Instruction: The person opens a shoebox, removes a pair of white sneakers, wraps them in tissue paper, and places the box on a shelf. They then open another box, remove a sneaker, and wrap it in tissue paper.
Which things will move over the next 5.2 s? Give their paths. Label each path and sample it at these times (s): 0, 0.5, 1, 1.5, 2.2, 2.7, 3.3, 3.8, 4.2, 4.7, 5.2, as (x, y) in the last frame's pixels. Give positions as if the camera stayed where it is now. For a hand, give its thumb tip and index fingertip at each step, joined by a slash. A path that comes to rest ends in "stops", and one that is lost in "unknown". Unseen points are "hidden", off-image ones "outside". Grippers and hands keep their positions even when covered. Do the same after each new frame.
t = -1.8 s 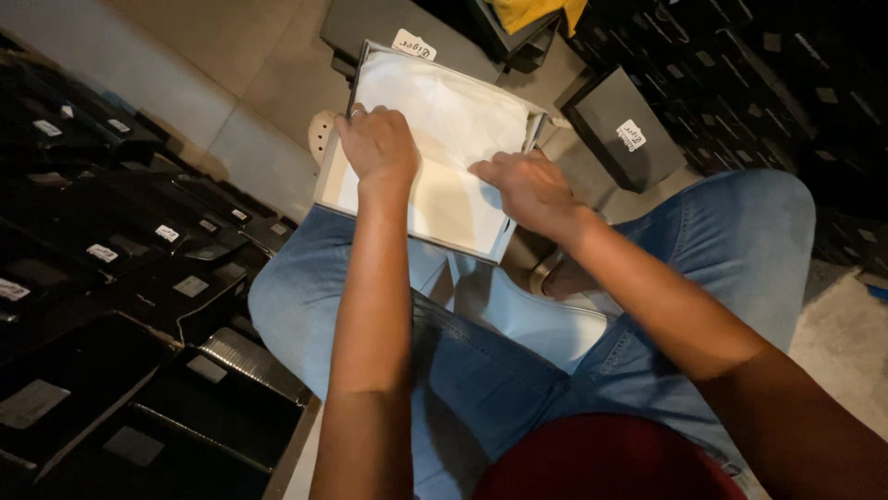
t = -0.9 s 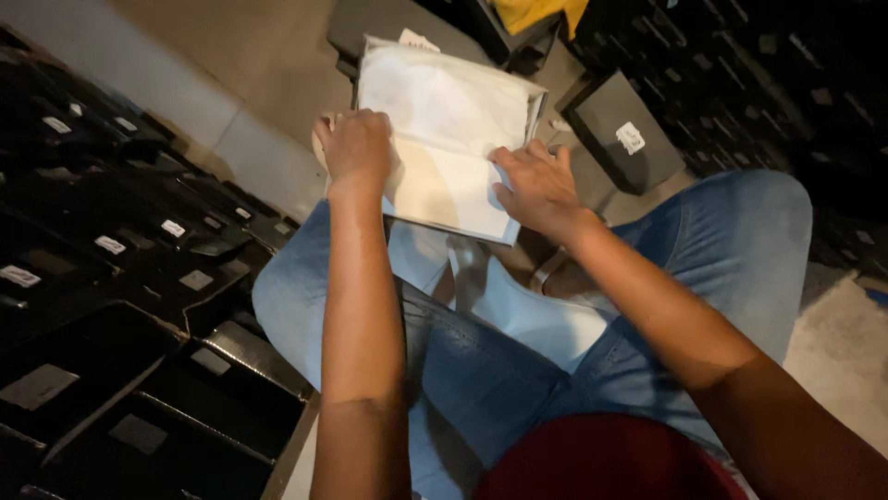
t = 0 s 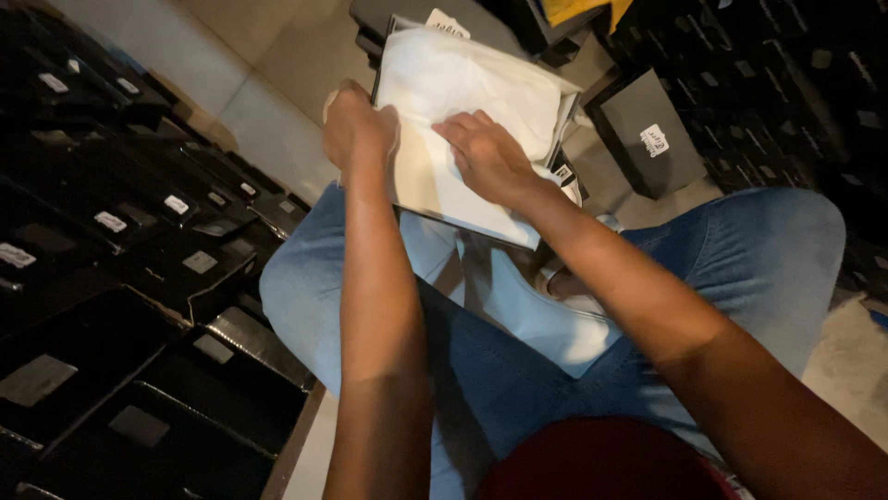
black shoebox: (469, 132) (472, 131) (472, 134) (466, 135) (467, 136) (468, 136) (473, 138) (491, 107) (491, 93) (490, 96) (490, 108)
white tissue paper: (475, 92) (467, 99) (465, 93) (468, 90) (519, 80) (514, 77) (576, 118) (576, 118) hidden hidden hidden
left hand: (380, 118)/(369, 114) (396, 111)/(370, 112) (378, 117)/(372, 118) (371, 115)/(367, 104) (493, 71)/(438, 30) (515, 112)/(428, 31) (308, 132)/(271, 119) (398, 70)/(370, 68) (427, 41)/(382, 36) (430, 40)/(390, 24) (450, 58)/(435, 37)
right hand: (458, 155)/(429, 130) (423, 145)/(394, 122) (440, 128)/(394, 120) (467, 167)/(416, 131) (516, 150)/(520, 103) (493, 150)/(546, 94) (550, 254)/(536, 200) (580, 167)/(590, 143) (584, 127)/(593, 111) (600, 78)/(585, 87) (585, 73)/(578, 90)

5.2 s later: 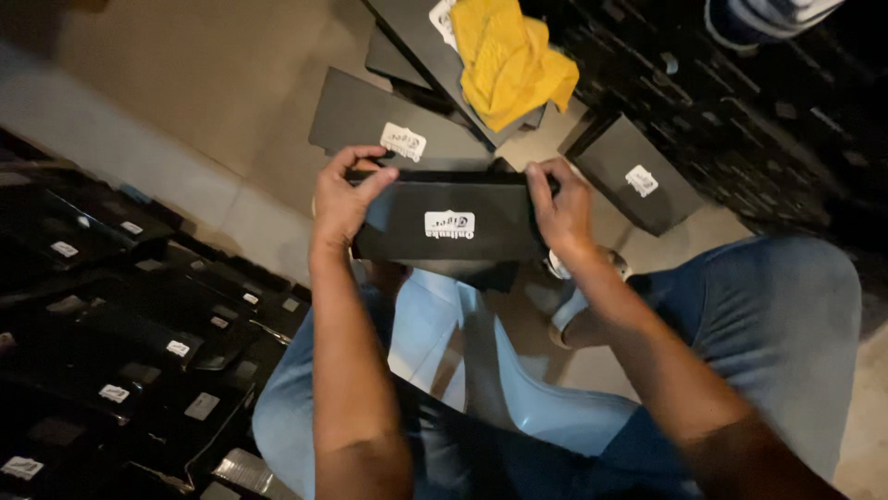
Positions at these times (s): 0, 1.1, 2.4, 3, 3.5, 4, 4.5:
black shoebox: (447, 217) hidden outside outside outside outside outside
left hand: (400, 179)/(384, 160) (459, 225)/(408, 192) outside outside outside (705, 488)/(716, 437) (554, 405)/(544, 365)
right hand: (532, 172)/(532, 183) (513, 222)/(533, 209) outside outside outside outside outside

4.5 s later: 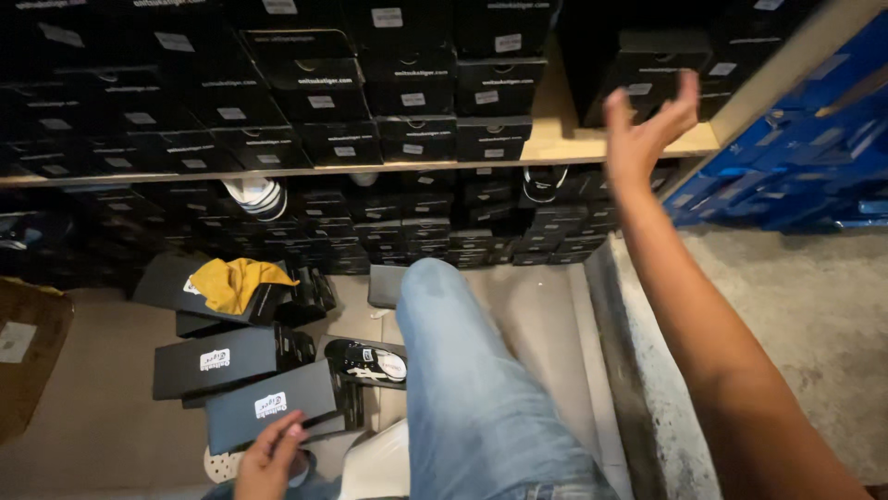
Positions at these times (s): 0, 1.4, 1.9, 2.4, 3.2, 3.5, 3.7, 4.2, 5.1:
black shoebox: (645, 67) hidden (666, 53) outside outside outside (669, 10) (674, 8) outside
left hand: (300, 433)/(300, 418) (315, 403)/(320, 396) (613, 142)/(619, 111) outside/(600, 17) (655, 69)/(626, 31) (692, 31)/(640, 65) outside outside (643, 54)/(639, 75)
right hand: (616, 95)/(697, 71) (565, 126)/(583, 101) (581, 125)/(624, 67) (653, 79)/(713, 19) (696, 69)/(745, 56) (701, 57)/(722, 46) (706, 80)/(725, 61) (634, 104)/(719, 57) (633, 64)/outside

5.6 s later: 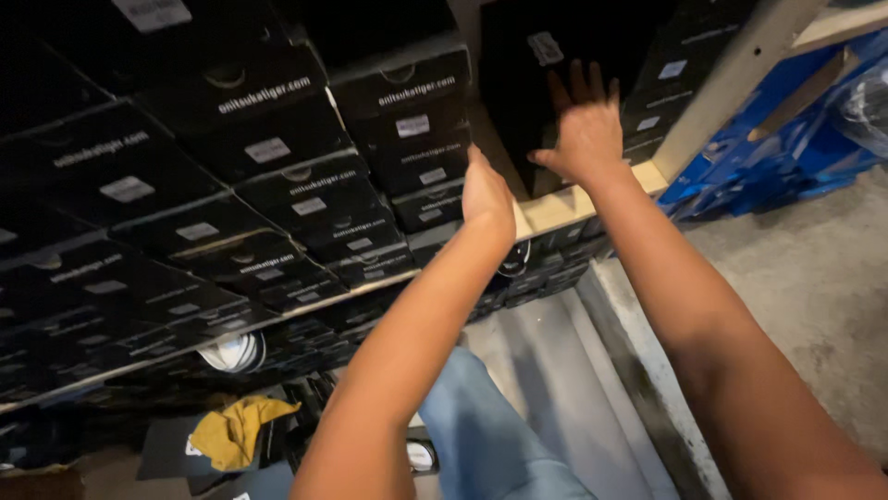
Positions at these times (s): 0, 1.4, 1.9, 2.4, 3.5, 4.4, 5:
left hand: (505, 213)/(496, 185) (408, 483)/(402, 473) outside outside outside outside outside
right hand: (532, 167)/(553, 78) (543, 249)/(575, 206) unknown

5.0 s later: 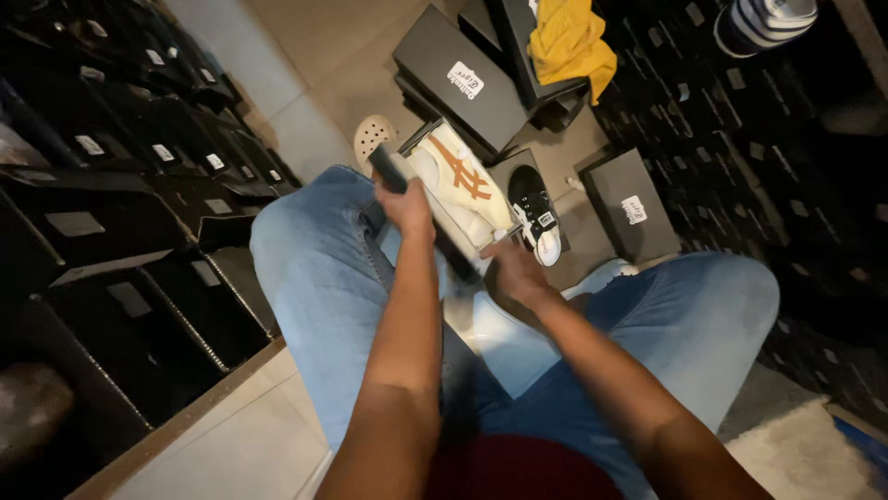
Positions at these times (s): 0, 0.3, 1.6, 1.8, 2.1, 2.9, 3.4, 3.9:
black shoebox: (447, 199) (440, 204) (416, 198) (412, 198) (408, 192) (406, 186) (403, 180) (405, 177)
cream sneaker with brown stripes: (461, 172) (461, 172) (439, 153) (433, 152) (437, 150) (366, 56) (390, 51) (360, 48)
left hand: (418, 179)/(372, 181) (409, 205)/(366, 202) (419, 194)/(425, 204) (414, 194)/(420, 203) (406, 205)/(406, 206) (420, 224)/(423, 202) (417, 205)/(420, 199) (415, 210)/(419, 203)
right hand: (485, 257)/(485, 247) (510, 238)/(525, 219) (447, 205)/(455, 175) (445, 180)/(447, 175) (452, 190)/(462, 186) (448, 66)/(448, 61) (463, 89)/(462, 84) (443, 58)/(449, 55)

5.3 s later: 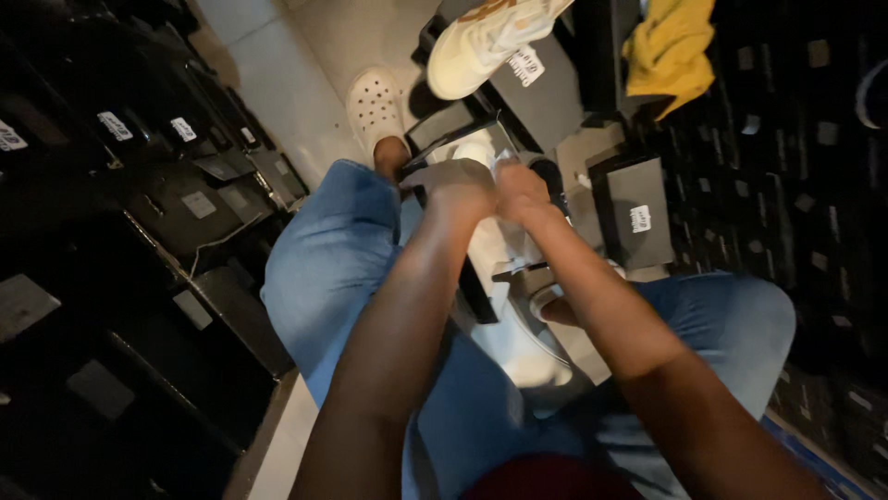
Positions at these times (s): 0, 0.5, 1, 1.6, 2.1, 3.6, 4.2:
black shoebox: (479, 215) (475, 270) (464, 352) stops
cream sneaker with brown stripes: (479, 160) (524, 216) (627, 232) (613, 100) (566, 112) (574, 98) (468, 63)
white tissue paper: (502, 233) (535, 272) (637, 336) (842, 385) (500, 219) hidden (472, 84)
left hand: (473, 196)/(457, 186) (473, 167)/(465, 170) (625, 213)/(620, 164) (575, 107)/(576, 39) (466, 156)/(490, 134) (467, 23)/(534, 26) (308, 34)/outside
right hand: (497, 200)/(501, 188) (534, 241)/(562, 211) (638, 260)/(661, 228) (602, 230)/(621, 237) (656, 336)/(706, 307) (644, 127)/(661, 68) (552, 231)/(560, 222)

